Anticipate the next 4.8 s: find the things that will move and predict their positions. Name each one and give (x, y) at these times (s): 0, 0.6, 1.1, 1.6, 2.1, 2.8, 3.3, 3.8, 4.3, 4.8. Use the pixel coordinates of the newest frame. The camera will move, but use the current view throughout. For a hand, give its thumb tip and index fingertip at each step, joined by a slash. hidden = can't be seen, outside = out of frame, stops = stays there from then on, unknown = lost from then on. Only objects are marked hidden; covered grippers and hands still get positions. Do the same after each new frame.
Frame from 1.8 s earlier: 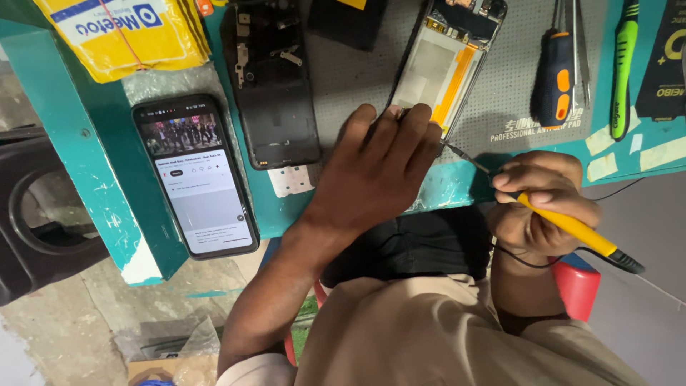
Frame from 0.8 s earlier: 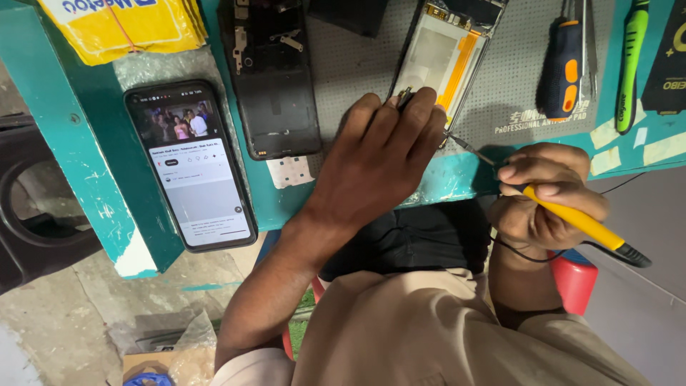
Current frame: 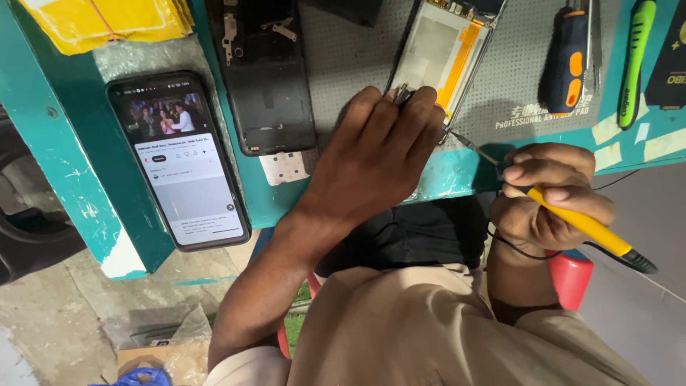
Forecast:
yellow soldering iron: (555, 207) (546, 203) (538, 204) (538, 199) (537, 200) (539, 204) (539, 202) stops
right hand: (516, 182)/(555, 191) (511, 188)/(546, 188) (504, 185)/(542, 188) (508, 175)/(539, 180) (507, 178)/(542, 183) (507, 200)/(540, 189) (501, 193)/(548, 185) (509, 191)/(546, 182) (508, 189)/(542, 183) (506, 187)/(538, 182)

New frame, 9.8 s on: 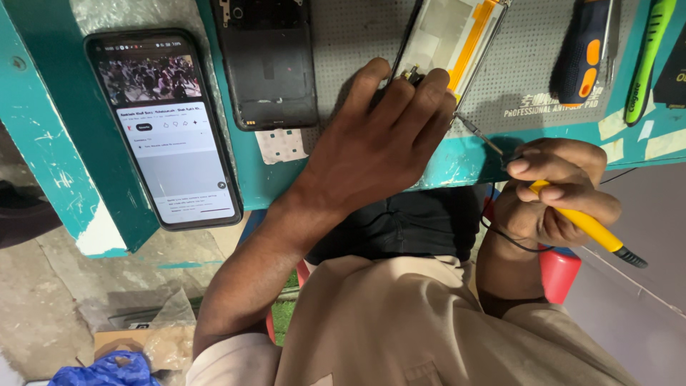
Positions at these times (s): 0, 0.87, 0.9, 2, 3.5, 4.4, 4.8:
yellow soldering iron: (554, 200) (558, 204) (559, 203) (559, 193) (554, 191) (561, 186) (552, 192)
left hand: (423, 113)/(425, 98) (429, 113)/(428, 95) (429, 113)/(427, 95) (422, 116)/(427, 95) (419, 114)/(425, 97) (425, 111)/(430, 86) (438, 122)/(451, 96)
right hand: (522, 187)/(554, 188) (529, 196)/(559, 191) (530, 194)/(560, 191) (535, 183)/(571, 177) (502, 183)/(547, 160) (488, 170)/(548, 150) (495, 179)/(538, 154)

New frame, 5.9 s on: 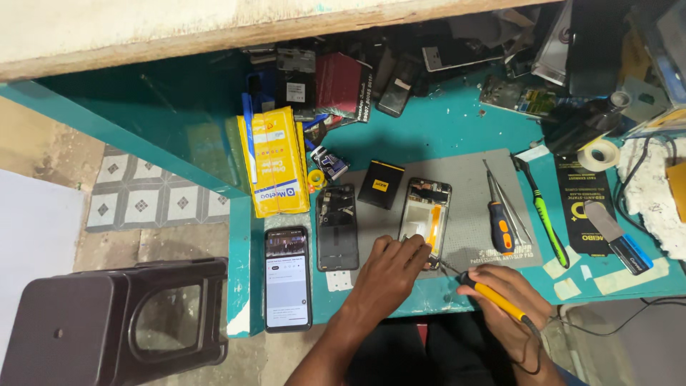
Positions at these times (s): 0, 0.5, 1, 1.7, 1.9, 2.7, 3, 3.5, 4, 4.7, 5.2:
yellow soldering iron: (486, 292) (483, 288) (498, 280) (499, 283) (499, 285) (492, 276) (491, 276) (492, 280) (496, 286) (485, 278) (487, 279)
left hand: (423, 265)/(425, 246) (413, 261)/(428, 247) (409, 239)/(415, 222) (408, 238)/(407, 226) (408, 239)/(406, 228) (402, 239)/(402, 227) (403, 240)/(403, 226) (401, 238)/(403, 223) (400, 240)/(396, 222) (395, 235)/(392, 227) (392, 236)/(390, 219)
right hand: (459, 285)/(475, 269) (457, 283)/(474, 268) (464, 268)/(486, 260) (466, 275)/(489, 267) (466, 277)/(488, 269) (462, 267)/(483, 263) (461, 267)/(483, 264) (464, 269)/(482, 268) (468, 274)/(487, 273) (458, 265)/(480, 268) (461, 270)/(482, 270)

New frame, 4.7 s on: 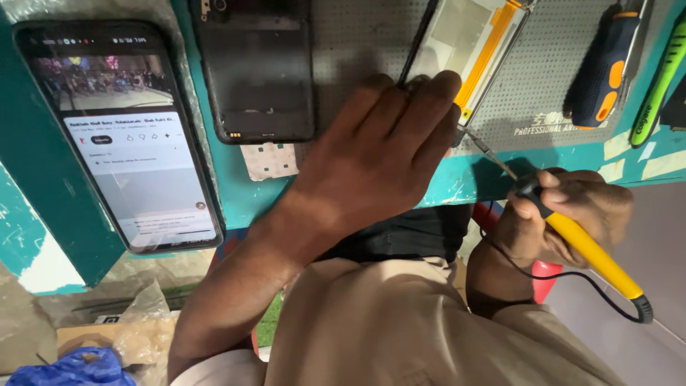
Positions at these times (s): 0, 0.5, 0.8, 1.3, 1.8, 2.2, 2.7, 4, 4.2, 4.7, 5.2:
yellow soldering iron: (563, 227) (563, 228) (562, 231) (552, 231) (547, 243) (549, 242) (540, 231) (592, 156) (600, 150) (591, 180) (613, 187)
left hand: (431, 123)/(429, 101) (421, 120)/(430, 80) (427, 115)/(432, 81) (431, 117)/(425, 100) (424, 102)/(431, 90) (441, 115)/(438, 96) (432, 120)/(441, 107) (426, 144)/(431, 127) (422, 143)/(427, 128) (423, 146)/(421, 134) (421, 136)/(418, 126)
right hand: (523, 194)/(548, 192) (520, 198)/(549, 197) (544, 203)/(567, 191) (507, 203)/(542, 200) (514, 227)/(538, 221) (511, 224)/(537, 213) (494, 203)/(530, 196) (515, 146)/(540, 128) (526, 137)/(542, 126) (515, 162)/(554, 145) (550, 162)/(585, 151)

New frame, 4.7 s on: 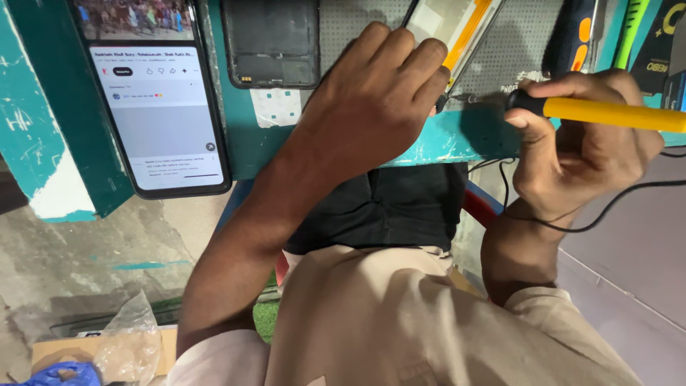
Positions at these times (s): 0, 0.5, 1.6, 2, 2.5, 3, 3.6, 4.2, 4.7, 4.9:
yellow soldering iron: (575, 110) (595, 123) (539, 194) (535, 203) (531, 197) (527, 196) (526, 194) (530, 194) (529, 193) (529, 188)
left hand: (422, 93)/(420, 80) (420, 85)/(417, 76) (402, 58)/(401, 58) (408, 54)/(402, 58) (408, 57)/(404, 58) (415, 55)/(407, 56) stops
right hand: (505, 105)/(538, 86) (536, 107)/(566, 98) (499, 176)/(537, 179) (493, 188)/(532, 185) (489, 181)/(526, 181) (487, 185)/(524, 180) (488, 188)/(517, 174) (492, 184)/(523, 179) (493, 184)/(521, 175) (492, 180)/(521, 171)

